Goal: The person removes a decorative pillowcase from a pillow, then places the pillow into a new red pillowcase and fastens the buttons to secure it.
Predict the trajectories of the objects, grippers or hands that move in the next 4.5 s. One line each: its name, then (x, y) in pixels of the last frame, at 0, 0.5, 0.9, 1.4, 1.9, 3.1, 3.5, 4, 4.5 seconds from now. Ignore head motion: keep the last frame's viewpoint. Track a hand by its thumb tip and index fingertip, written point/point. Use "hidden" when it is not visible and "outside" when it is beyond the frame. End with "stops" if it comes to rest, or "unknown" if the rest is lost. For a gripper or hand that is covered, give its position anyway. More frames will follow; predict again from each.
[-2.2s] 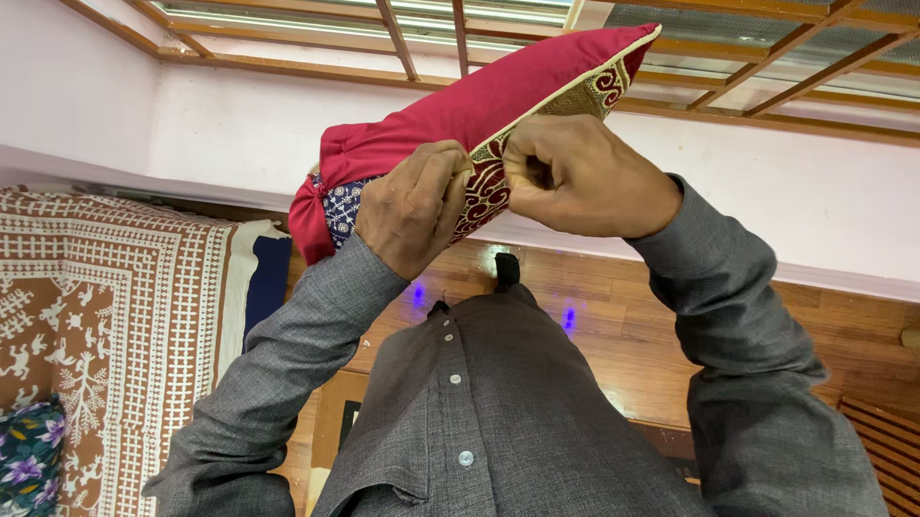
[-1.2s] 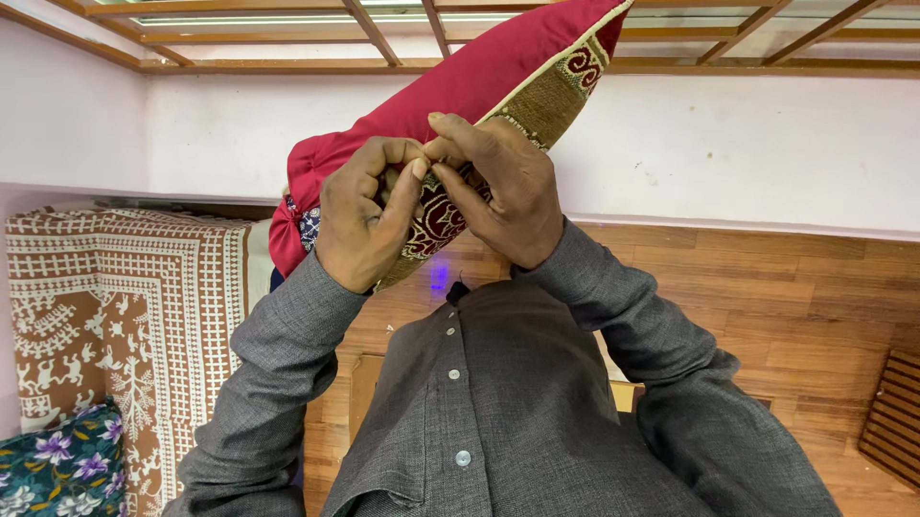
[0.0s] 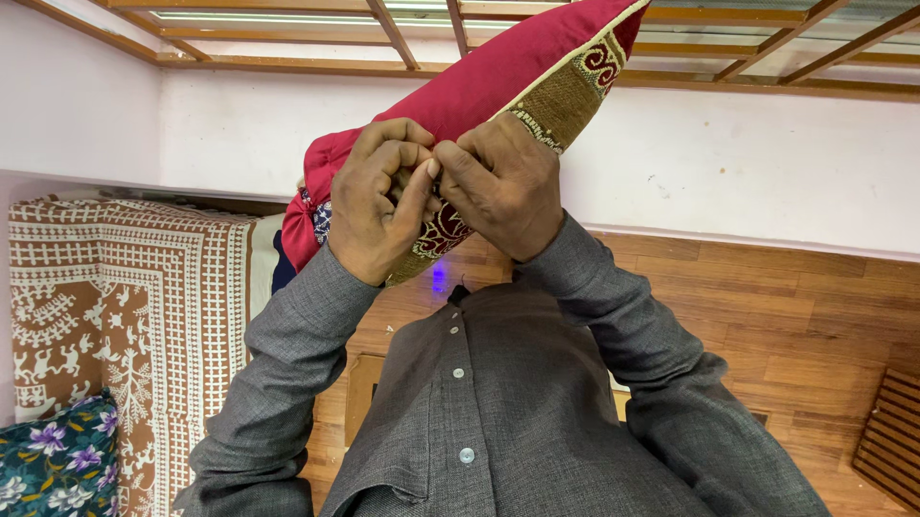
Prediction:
right hand: (440, 164)/(443, 146) (447, 158)/(458, 151) (448, 154)/(452, 137) (447, 175)/(448, 163) (466, 175)/(469, 165) (460, 177)/(468, 172) (469, 190)/(471, 162) (468, 181)/(471, 177) (476, 172)/(481, 173)

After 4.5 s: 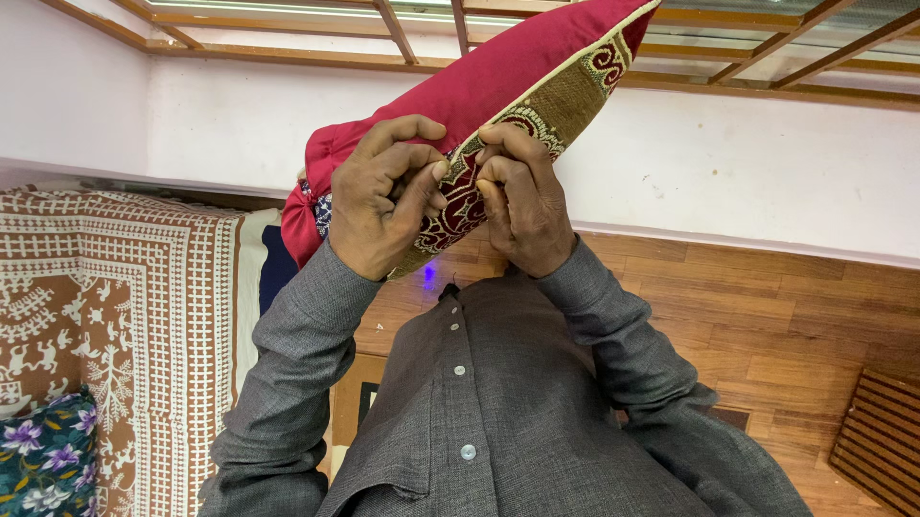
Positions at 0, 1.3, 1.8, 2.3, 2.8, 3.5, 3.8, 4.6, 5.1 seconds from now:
left hand: (439, 165)/(441, 165) (395, 138)/(403, 142) (408, 125)/(400, 149) (440, 127)/(414, 145) (419, 116)/(412, 146) (428, 122)/(438, 176) (436, 116)/(444, 168) (393, 135)/(399, 163) (393, 121)/(397, 150)
right hand: (480, 172)/(486, 172) (490, 168)/(485, 163) (504, 182)/(495, 185) (483, 196)/(479, 199) (485, 193)/(478, 195) (508, 147)/(501, 140) (461, 199)/(458, 194) (438, 176)/(445, 171) (454, 169)/(464, 158)

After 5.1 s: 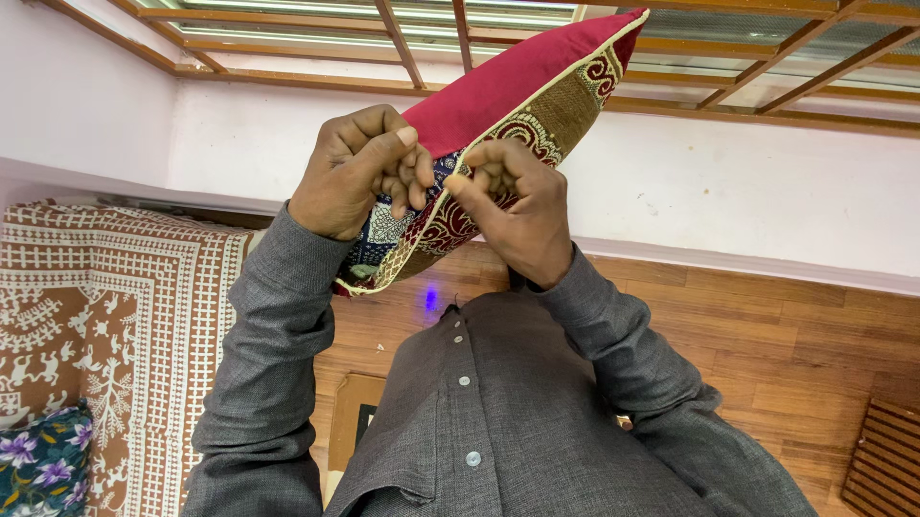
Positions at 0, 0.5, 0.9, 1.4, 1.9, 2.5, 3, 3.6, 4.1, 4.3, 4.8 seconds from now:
pillow in red and gold embroidered cover: (471, 149) (457, 133) (445, 138) (445, 147) (447, 148) (458, 157) (460, 156) (467, 162) (465, 162) (463, 161) (457, 159)
left hand: (406, 129)/(408, 156) (430, 151)/(421, 153) (442, 175)/(443, 162) (452, 198)/(447, 181) (443, 191)/(438, 174) (449, 188)/(445, 177) (437, 191)/(441, 185) (445, 203)/(448, 195) stops
right hand: (461, 176)/(471, 166) (460, 166)/(465, 168) (475, 169)/(470, 168) (456, 180)/(461, 168) (436, 175)/(442, 156) (434, 151)/(448, 154) (488, 162)/(479, 145) (464, 208)/(464, 197) (473, 211)/(478, 212) (470, 212)/(475, 214) (490, 206)/(486, 216)

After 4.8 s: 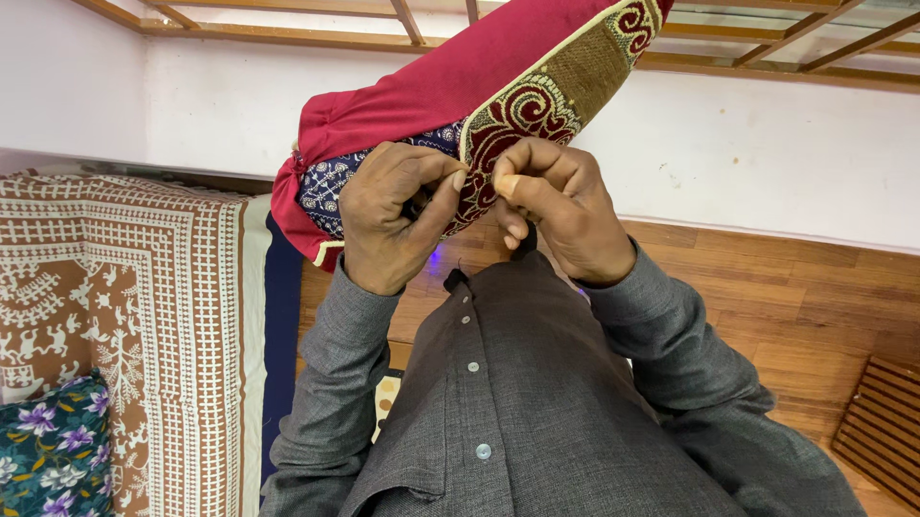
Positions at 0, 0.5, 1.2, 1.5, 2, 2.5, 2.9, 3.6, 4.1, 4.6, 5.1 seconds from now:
pillow in red and gold embroidered cover: (463, 122) (461, 118) (456, 112) (454, 106) (448, 103) (452, 110) (455, 106) (452, 99) (466, 103) (465, 126) (470, 139)
left hand: (457, 174)/(455, 170) (456, 171)/(454, 168) (413, 159)/(414, 151) (381, 143)/(379, 137) (452, 162)/(446, 150) (460, 185)/(455, 180) (471, 196)/(464, 189) (437, 164)/(441, 158) (434, 124)/(431, 118) (427, 116)/(425, 117) (423, 123)/(423, 125)
right hand: (501, 177)/(497, 187) (482, 172)/(482, 166) (481, 120)/(490, 114) (482, 119)/(489, 113) (486, 140)/(483, 147) (486, 166)/(468, 170) (470, 174)/(462, 176) (470, 185)/(462, 167) (489, 174)/(484, 144) (487, 212)/(475, 204) (465, 236)/(452, 226)

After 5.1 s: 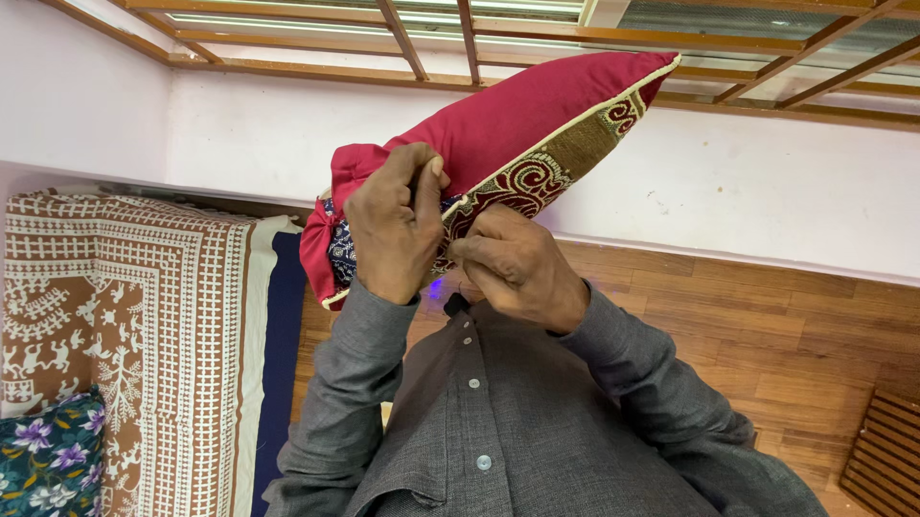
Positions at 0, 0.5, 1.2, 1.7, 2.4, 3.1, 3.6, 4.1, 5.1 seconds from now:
pillow in red and gold embroidered cover: (474, 172) (470, 163) (464, 154) (470, 159) (470, 162) (467, 163) (469, 159) (472, 162) (436, 163)
left hand: (433, 157)/(433, 159) (449, 184)/(460, 187) (460, 211)/(465, 197) (450, 199)/(457, 194) (446, 201)/(449, 202) (454, 195)/(456, 194) (454, 200)/(465, 193) (448, 187)/(457, 182) (432, 169)/(447, 168)
right hand: (467, 260)/(455, 250) (466, 259)/(456, 250) (485, 211)/(474, 208) (478, 178)/(477, 167) (471, 221)/(458, 195) (468, 192)/(465, 178) (497, 202)/(492, 205) (515, 179)/(502, 188) (459, 240)/(457, 235)

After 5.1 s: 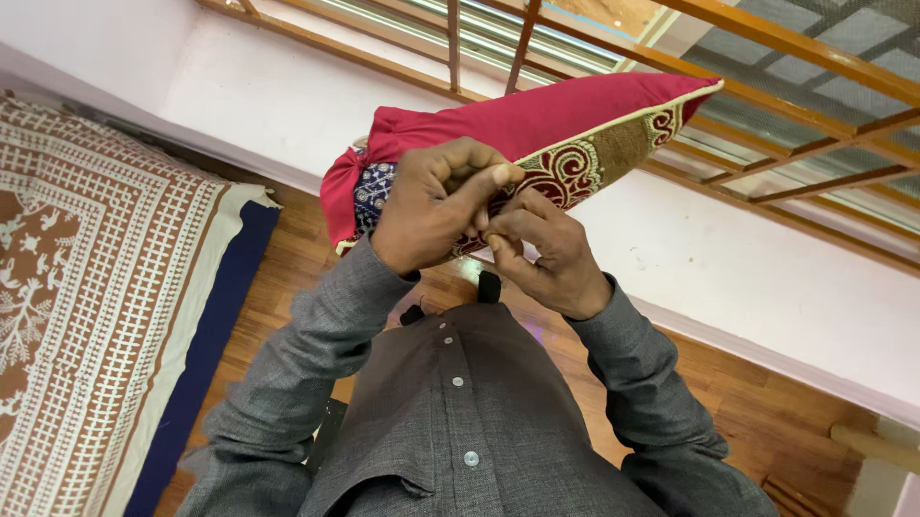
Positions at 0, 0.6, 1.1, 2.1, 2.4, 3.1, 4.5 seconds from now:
pillow in red and gold embroidered cover: (500, 165) (432, 165) (412, 173) (440, 200) (439, 194) (502, 201) (532, 218)
left hand: (501, 169)/(511, 172) (443, 182)/(449, 173) (436, 201)/(411, 146) (338, 247)/(318, 202) (310, 148)/(294, 128) (386, 233)/(389, 216) (546, 234)/(547, 178)
right hand: (497, 243)/(497, 238) (489, 138)/(488, 143) (469, 132)/(473, 138) (499, 250)/(461, 139) (523, 246)/(507, 135) (595, 266)/(606, 242) (541, 199)/(568, 160)

